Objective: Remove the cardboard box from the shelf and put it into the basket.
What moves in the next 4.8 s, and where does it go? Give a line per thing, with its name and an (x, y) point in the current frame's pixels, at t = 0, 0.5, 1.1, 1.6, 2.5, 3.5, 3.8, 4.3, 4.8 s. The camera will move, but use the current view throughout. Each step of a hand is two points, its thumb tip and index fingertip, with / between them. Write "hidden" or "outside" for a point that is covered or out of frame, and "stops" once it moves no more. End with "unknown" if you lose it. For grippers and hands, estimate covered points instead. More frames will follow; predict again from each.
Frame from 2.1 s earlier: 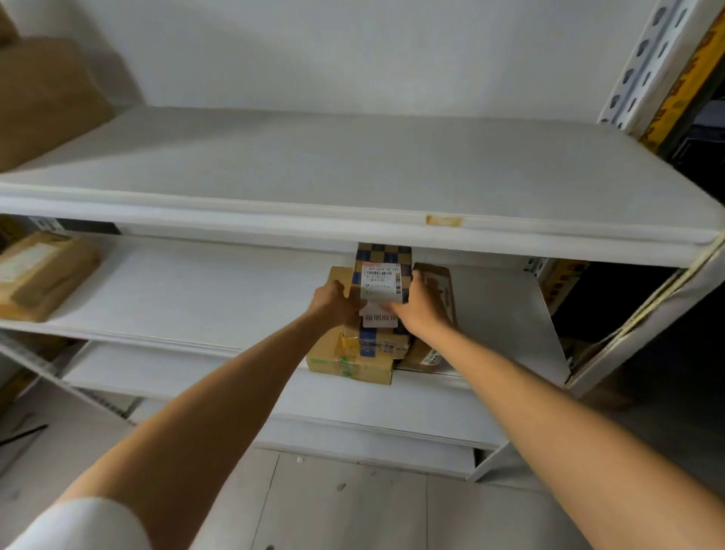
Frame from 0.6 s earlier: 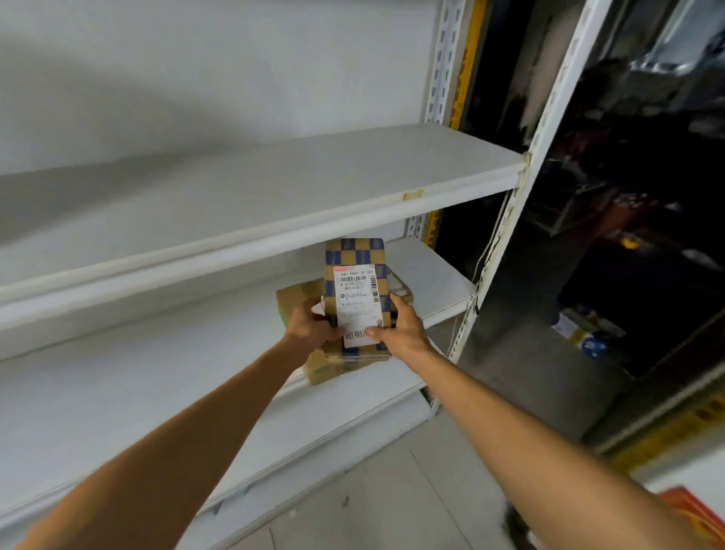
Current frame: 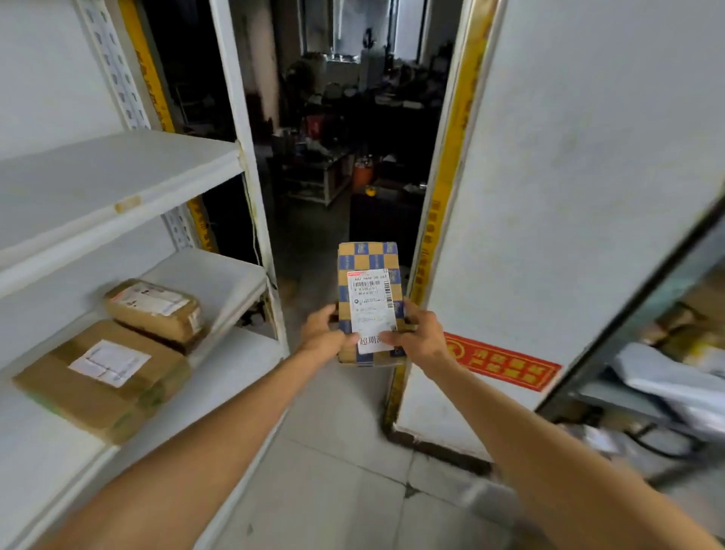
blue and tan checkered cardboard box: (369, 303) (635, 379) outside outside outside outside outside outside hidden
left hand: (361, 339)/(349, 310) (585, 406)/(584, 360) outside outside outside outside outside (564, 309)/(571, 286) (268, 317)/(263, 295)
right hand: (380, 335)/(389, 302) (614, 427)/(654, 400) outside outside outside outside outside (598, 335)/(606, 300) (308, 313)/(299, 274)

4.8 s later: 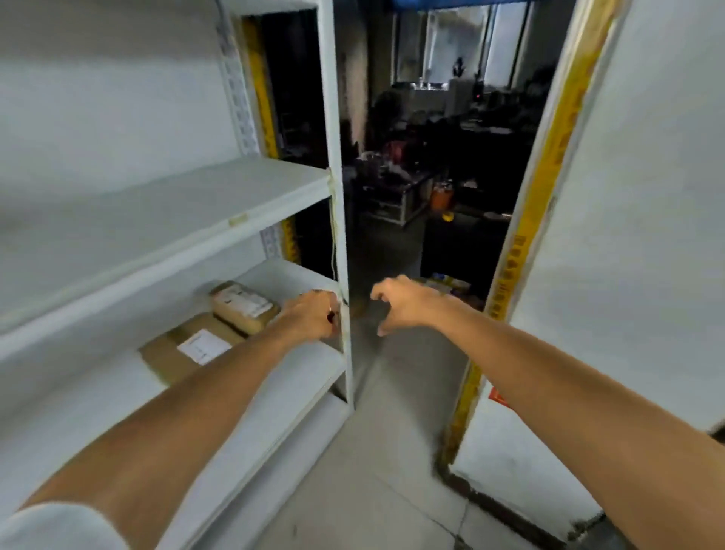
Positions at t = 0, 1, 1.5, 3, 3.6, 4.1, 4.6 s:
flat brown cardboard box with green tape: (195, 349) (195, 349) (201, 346) (178, 375) (168, 403) (374, 389) outside
left hand: (339, 334)/(337, 311) (184, 399)/(167, 387) (195, 387)/(169, 380) (164, 420)/(128, 403) (137, 447)/(118, 397) (329, 423)/(328, 349) outside
right hand: (376, 336)/(372, 297) (232, 370)/(223, 345) (227, 362)/(225, 340) (208, 381)/(213, 339) (189, 436)/(224, 379) (388, 446)/(440, 398) outside

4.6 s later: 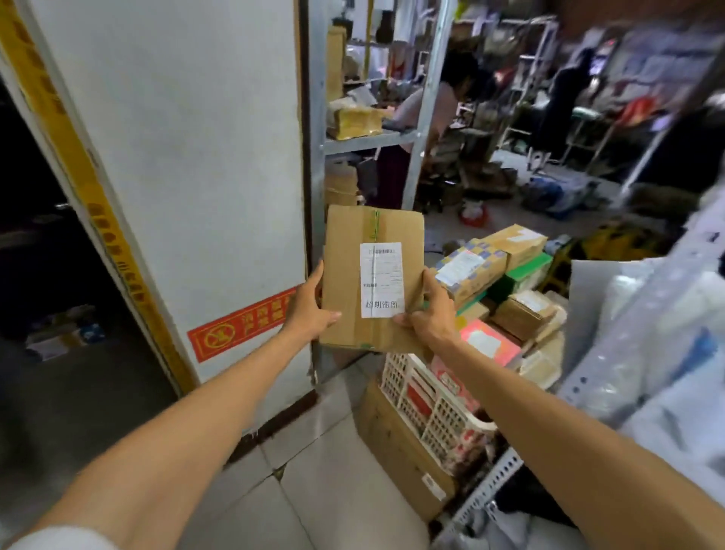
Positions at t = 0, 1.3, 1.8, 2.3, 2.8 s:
flat brown cardboard box with green tape: (373, 278) (486, 334) (489, 344) (484, 350) (484, 350)
left hand: (344, 316)/(319, 259) (453, 327)/(461, 297) (457, 331)/(465, 305) (459, 322)/(476, 303) (422, 279)/(431, 266)
right hand: (394, 322)/(416, 271) (486, 347)/(518, 335) (492, 353)/(522, 344) (494, 344)/(519, 341) (454, 298)/(464, 282)

